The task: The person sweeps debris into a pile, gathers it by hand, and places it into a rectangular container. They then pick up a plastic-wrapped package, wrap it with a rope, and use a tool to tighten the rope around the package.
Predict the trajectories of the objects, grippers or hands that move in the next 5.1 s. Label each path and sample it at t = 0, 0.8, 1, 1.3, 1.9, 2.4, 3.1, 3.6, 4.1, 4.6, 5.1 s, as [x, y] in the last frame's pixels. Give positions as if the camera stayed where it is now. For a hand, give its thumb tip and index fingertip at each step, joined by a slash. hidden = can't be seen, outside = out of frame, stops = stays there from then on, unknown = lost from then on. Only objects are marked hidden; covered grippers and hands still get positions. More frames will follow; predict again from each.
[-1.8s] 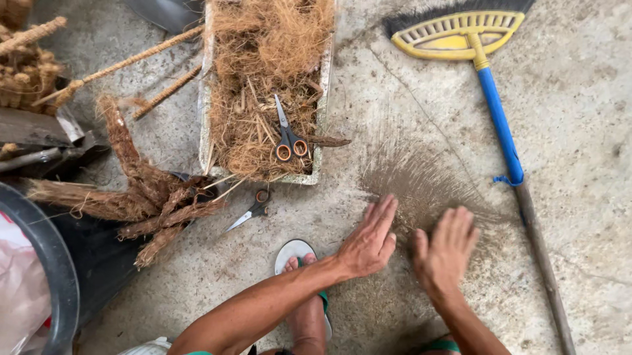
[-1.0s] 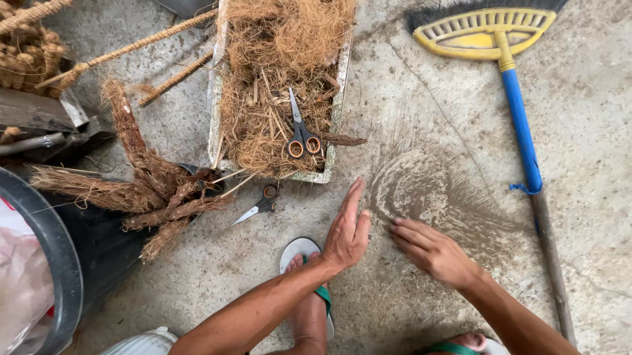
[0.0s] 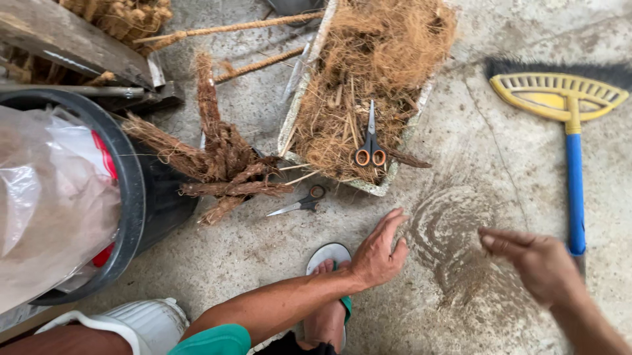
white rectangular box of coconut fiber: [367, 94] [367, 94] [367, 94] [367, 94] [367, 94] [367, 94] [367, 94] [367, 94] [356, 82] [358, 92] [442, 127]
left hand: [403, 241]/[404, 214] [400, 234]/[400, 209] [402, 238]/[406, 210] [411, 245]/[417, 217] [408, 238]/[409, 210] [384, 99]/[372, 68] [243, 35]/[242, 22] [239, 29]/[239, 23] [242, 33]/[244, 25] [237, 34]/[238, 28] [236, 34]/[238, 27]
right hand: [499, 244]/[484, 239] [447, 145]/[448, 131] [445, 227]/[462, 192] [429, 294]/[423, 266] [456, 170]/[452, 169] [475, 141]/[483, 140] [517, 186]/[522, 195] [464, 160]/[468, 165] [401, 110]/[412, 108] [403, 116]/[421, 117] [485, 163]/[506, 164]

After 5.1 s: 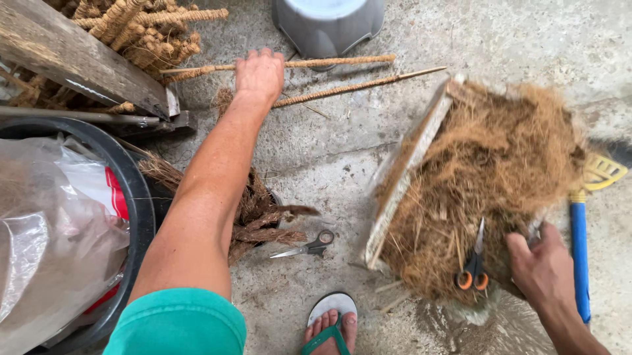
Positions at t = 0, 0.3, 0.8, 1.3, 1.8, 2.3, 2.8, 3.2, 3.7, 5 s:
white rectangular box of coconut fiber: [474, 192] [470, 218] [464, 235] stops
coir-wrapped stick: [278, 64] [321, 57] [461, 59] [555, 200] [555, 204] [594, 226] [616, 219] outside outside outside
small brown plastic-wrapped packet: hidden hidden hidden hidden [531, 243] [547, 243] [563, 243] outside [616, 301] [540, 265]
left hand: [269, 70]/[270, 63] [314, 61]/[317, 53] [439, 76]/[445, 73] [506, 214]/[513, 205] [513, 214]/[506, 204] [540, 236]/[520, 216] [535, 244]/[521, 226] [529, 255]/[520, 226] [541, 289]/[558, 248] [549, 300]/[561, 248]
right hand: [516, 236]/[535, 238] [515, 255]/[538, 252] [518, 261]/[539, 228] [518, 233]/[531, 205] [544, 246]/[539, 231] [530, 253]/[545, 224] [590, 249]/[581, 226] outside [629, 322]/[620, 279] [563, 291]/[565, 261]

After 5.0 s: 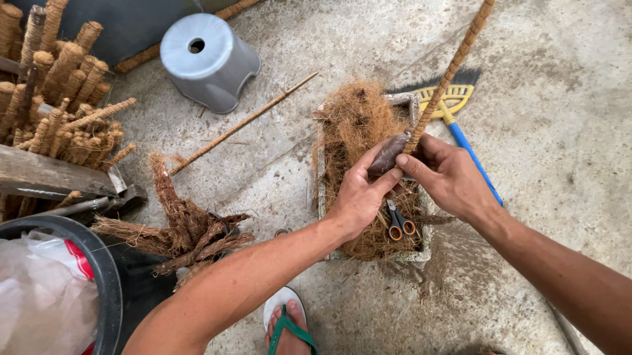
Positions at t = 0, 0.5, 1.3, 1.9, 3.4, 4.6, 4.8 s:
coir-wrapped stick: [427, 116] [429, 123] [434, 127] [431, 126] [441, 137] [433, 137] [432, 138]
small brown plastic-wrapped packet: [389, 157] [393, 155] [402, 148] [401, 153] [403, 168] [402, 169] [401, 173]
left hand: [400, 173]/[395, 140] [402, 173]/[393, 139] [399, 173]/[389, 136] [391, 155]/[401, 140] [408, 184]/[411, 160] [419, 181]/[415, 155] [422, 189]/[420, 181]
right hand: [404, 163]/[406, 147] [403, 160]/[404, 165] [398, 147]/[399, 154] [408, 144]/[400, 140] [398, 179]/[405, 151] [404, 153]/[395, 160] [404, 158]/[397, 171]

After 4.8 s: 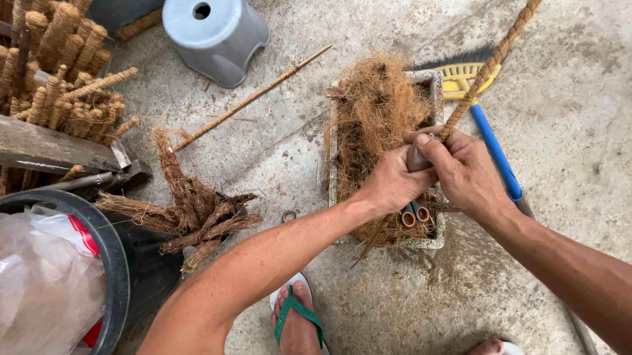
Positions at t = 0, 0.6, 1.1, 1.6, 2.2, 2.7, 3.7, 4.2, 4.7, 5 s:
coir-wrapped stick: [456, 118] [446, 120] [491, 135] [489, 137] [503, 122] [459, 112] [469, 123] [462, 114] [456, 115] [434, 120]
small brown plastic-wrapped packet: [419, 156] [409, 153] [411, 176] [414, 179] [415, 173] [415, 147] [418, 156] [415, 151] [412, 144] [401, 145]
left hand: [440, 174]/[438, 165] [425, 171]/[415, 171] [436, 196]/[426, 199] [442, 204]/[436, 182] [433, 188]/[434, 176] [428, 168]/[425, 158] [437, 179]/[433, 178] [424, 167]/[424, 162] [424, 170]/[423, 155] [417, 171]/[415, 158]
right hand: [424, 139]/[415, 153] [435, 151]/[440, 136] [448, 200]/[400, 170] [453, 188]/[408, 173] [457, 174]/[415, 157] [438, 147]/[439, 137] [429, 153]/[420, 153] [424, 139]/[425, 157] [419, 146]/[414, 143] [406, 145]/[401, 143]

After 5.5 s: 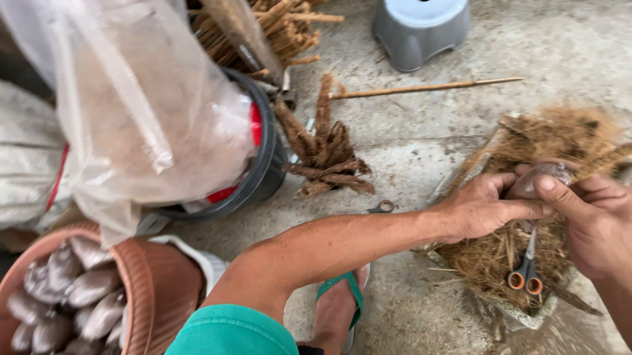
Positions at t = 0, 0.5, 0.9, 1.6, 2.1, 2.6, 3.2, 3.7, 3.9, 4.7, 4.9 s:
coir-wrapped stick: [592, 168] [349, 111] [203, 173] outside outside [12, 220] [132, 166] [110, 174] [116, 174] [151, 175] [164, 171]
small brown plastic-wrapped packet: [538, 183] [328, 149] [205, 218] outside outside [35, 267] [137, 216] [117, 216] [119, 217] [151, 220] [165, 215]
triangular brown plastic-wrapped packet: hidden outside outside outside [24, 342] outside [114, 248] [110, 233] [115, 233] [142, 233] [159, 226]
left hand: [546, 213]/[540, 203] [356, 165]/[355, 143] [228, 223]/[238, 207] outside outside [30, 290]/[64, 236] [127, 233]/[154, 191] [120, 242]/[157, 199] [128, 241]/[153, 201] [165, 245]/[139, 210] [181, 242]/[154, 208]
right hand: [548, 185]/[540, 182] [318, 145]/[312, 129] [186, 215]/[183, 197] outside/[6, 354] [66, 342]/[42, 321] [59, 279]/[26, 257] [155, 234]/[141, 206] [153, 227]/[138, 205] [156, 217]/[147, 199] [150, 238]/[161, 201] [165, 229]/[174, 203]

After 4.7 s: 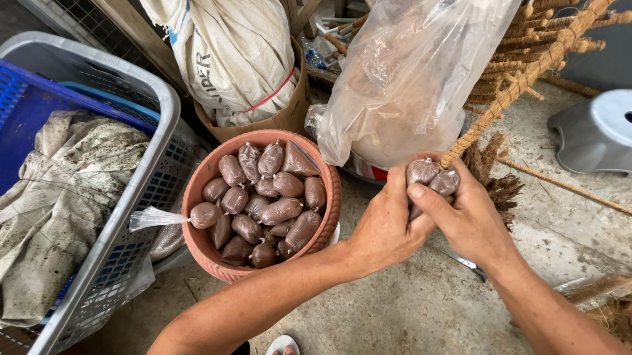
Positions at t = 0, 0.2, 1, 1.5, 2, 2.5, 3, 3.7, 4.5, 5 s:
coir-wrapped stick: [464, 143] [466, 145] [460, 153] [484, 169] [475, 148] [433, 135] [423, 130] [418, 130] [421, 139] [425, 143]
small brown plastic-wrapped packet: [421, 175] [424, 176] [424, 182] [439, 193] [435, 184] [407, 166] [401, 161] [400, 160] [403, 166] [408, 166]
triangular brown plastic-wrapped packet: [442, 184] [446, 186] [447, 189] [462, 202] [462, 189] [438, 177] [449, 176] [444, 178] [447, 186] [451, 186]
left hand: [440, 203]/[417, 161] [443, 207]/[418, 166] [446, 213]/[421, 176] [449, 231]/[437, 189] [455, 211]/[439, 176] [435, 188]/[422, 166] [439, 182]/[420, 163] [439, 179]/[419, 161] [441, 185]/[422, 165] [444, 185]/[427, 167]
right hand: [416, 189]/[418, 162] [423, 188]/[418, 168] [427, 188]/[414, 173] [417, 216]/[411, 172] [437, 192]/[434, 154] [442, 182]/[431, 164] [453, 170]/[446, 164] [456, 161]/[445, 162] [455, 162]/[450, 167] [459, 162]/[452, 169]

